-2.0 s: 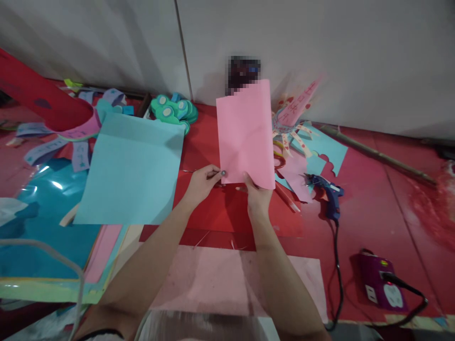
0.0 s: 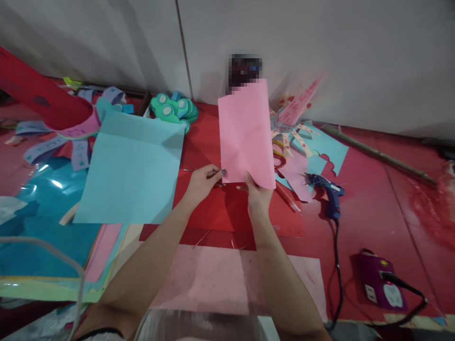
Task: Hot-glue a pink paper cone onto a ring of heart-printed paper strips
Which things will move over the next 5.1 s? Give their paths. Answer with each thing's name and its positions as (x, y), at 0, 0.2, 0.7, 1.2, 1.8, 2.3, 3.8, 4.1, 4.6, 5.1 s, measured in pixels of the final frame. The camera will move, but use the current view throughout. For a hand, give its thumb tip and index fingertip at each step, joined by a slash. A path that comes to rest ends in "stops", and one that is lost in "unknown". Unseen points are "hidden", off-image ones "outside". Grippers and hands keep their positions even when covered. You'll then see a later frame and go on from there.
folded pink paper sheet: (246, 135) (246, 135) (246, 136) (246, 135) (246, 136) (247, 135) (247, 134) (246, 134) (255, 142) (248, 139)
left hand: (225, 171)/(222, 176) (225, 171)/(222, 176) (225, 171)/(222, 177) (225, 171)/(222, 177) (224, 171)/(222, 176) (226, 171)/(224, 176) (224, 167)/(223, 179) (230, 176)/(223, 181) (235, 179)/(228, 186) (227, 174)/(218, 181)
right hand: (246, 172)/(255, 166) (246, 172)/(255, 165) (246, 172)/(255, 166) (246, 172)/(256, 165) (246, 172)/(255, 166) (246, 172)/(255, 167) (247, 172)/(254, 167) (245, 172)/(254, 166) (237, 177)/(231, 178) (261, 168)/(259, 160)

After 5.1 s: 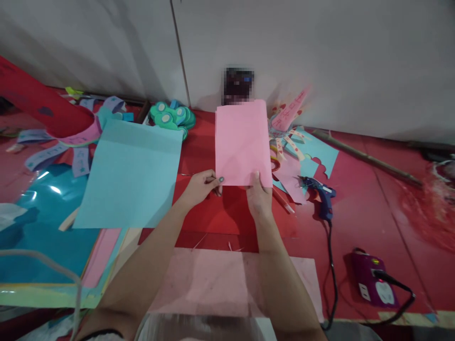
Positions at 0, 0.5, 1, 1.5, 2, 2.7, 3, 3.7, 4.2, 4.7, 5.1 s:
folded pink paper sheet: (242, 145) (240, 139) (241, 140) (240, 156) (242, 142) (239, 154) (241, 154) (243, 159) (249, 159) (250, 161) (250, 163)
left hand: (224, 178)/(216, 185) (224, 178)/(215, 185) (225, 178)/(216, 186) (228, 182)/(220, 188) (221, 179)/(213, 186) (217, 183)/(206, 188) (218, 183)/(207, 188) (217, 187)/(207, 191) stops
right hand: (256, 172)/(254, 164) (269, 171)/(264, 167) (270, 172)/(265, 166) (242, 175)/(238, 172) (265, 171)/(264, 164) (249, 178)/(248, 171) (260, 171)/(253, 174) (248, 184)/(250, 173) (262, 172)/(258, 166) (268, 171)/(269, 165) (271, 170)/(273, 166)

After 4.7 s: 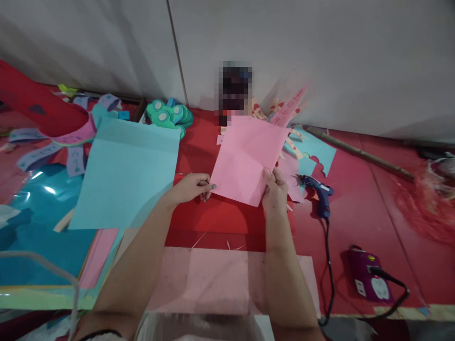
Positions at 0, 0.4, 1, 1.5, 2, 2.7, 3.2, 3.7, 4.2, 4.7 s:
folded pink paper sheet: (248, 160) (248, 162) (249, 171) (250, 171) (254, 174) (253, 177) (253, 178) (245, 159) (238, 153) (239, 154)
left hand: (215, 186)/(205, 190) (215, 188)/(204, 191) (214, 194)/(204, 196) (216, 193)/(205, 196) (217, 195)/(205, 197) (217, 196)/(205, 198) (218, 196)/(205, 198) (217, 181)/(210, 185) (224, 177)/(218, 182) (222, 177)/(218, 185)
right hand: (266, 170)/(267, 164) (270, 169)/(272, 165) (264, 171)/(263, 168) (278, 168)/(271, 172) (287, 171)/(284, 171) (293, 172)/(287, 172) (295, 172)/(288, 173) (285, 171)/(259, 163) (234, 177)/(232, 187) (239, 175)/(234, 182)

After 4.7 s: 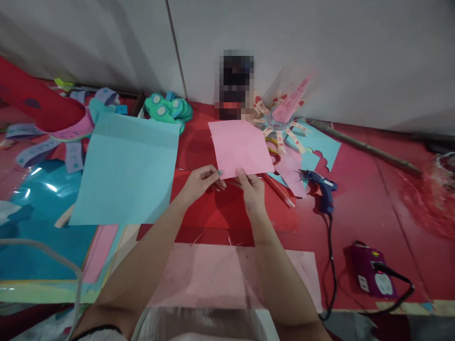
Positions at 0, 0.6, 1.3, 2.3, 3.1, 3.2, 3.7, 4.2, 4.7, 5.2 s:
folded pink paper sheet: (240, 149) (240, 150) (239, 150) (236, 148) (234, 149) (232, 148) (228, 151) (230, 147) stops
left hand: (222, 172)/(219, 180) (222, 171)/(218, 182) (223, 171)/(221, 183) (226, 174)/(227, 180) (226, 177)/(226, 182) stops

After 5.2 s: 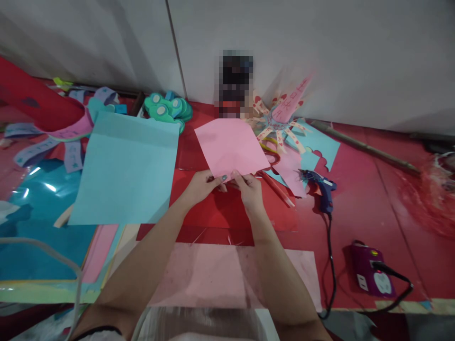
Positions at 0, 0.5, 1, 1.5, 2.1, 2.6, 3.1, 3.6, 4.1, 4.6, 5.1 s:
left hand: (226, 177)/(225, 185) (225, 177)/(225, 186) (225, 176)/(224, 186) (225, 178)/(224, 186) (226, 177)/(225, 186) (226, 177)/(225, 186) (226, 172)/(224, 181) (225, 173)/(223, 182) (221, 167)/(222, 181) (223, 171)/(220, 181) (226, 173)/(222, 184)
right hand: (235, 172)/(230, 178) (234, 172)/(229, 178) (234, 173)/(230, 180) (234, 172)/(229, 178) (234, 172)/(230, 178) (234, 172)/(230, 179) (237, 171)/(233, 179) (236, 171)/(233, 180) (237, 171)/(232, 178) (252, 166)/(242, 168) (273, 164)/(262, 163)

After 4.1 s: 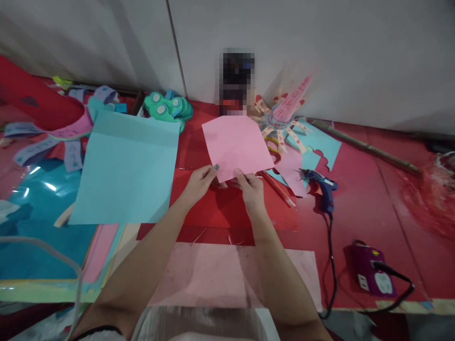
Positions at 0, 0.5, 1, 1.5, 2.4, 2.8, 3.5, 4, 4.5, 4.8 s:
folded pink paper sheet: (236, 147) (236, 150) (236, 151) (238, 150) (243, 151) (239, 154) (242, 162) (236, 168) (239, 167) (240, 166)
left hand: (222, 167)/(223, 180) (223, 170)/(221, 181) (226, 173)/(223, 183) (224, 172)/(221, 183) (227, 174)/(222, 186) (225, 175)/(221, 184) (222, 180)/(215, 188) (217, 171)/(214, 177) (219, 174)/(214, 181) (220, 175)/(215, 182)
right hand: (237, 171)/(233, 178) (253, 165)/(242, 168) (274, 163)/(263, 162) (266, 163)/(260, 160) (279, 163)/(266, 158) (273, 162)/(264, 159) (256, 171)/(252, 173) (253, 170)/(251, 179) (261, 166)/(259, 177) (269, 162)/(267, 180)

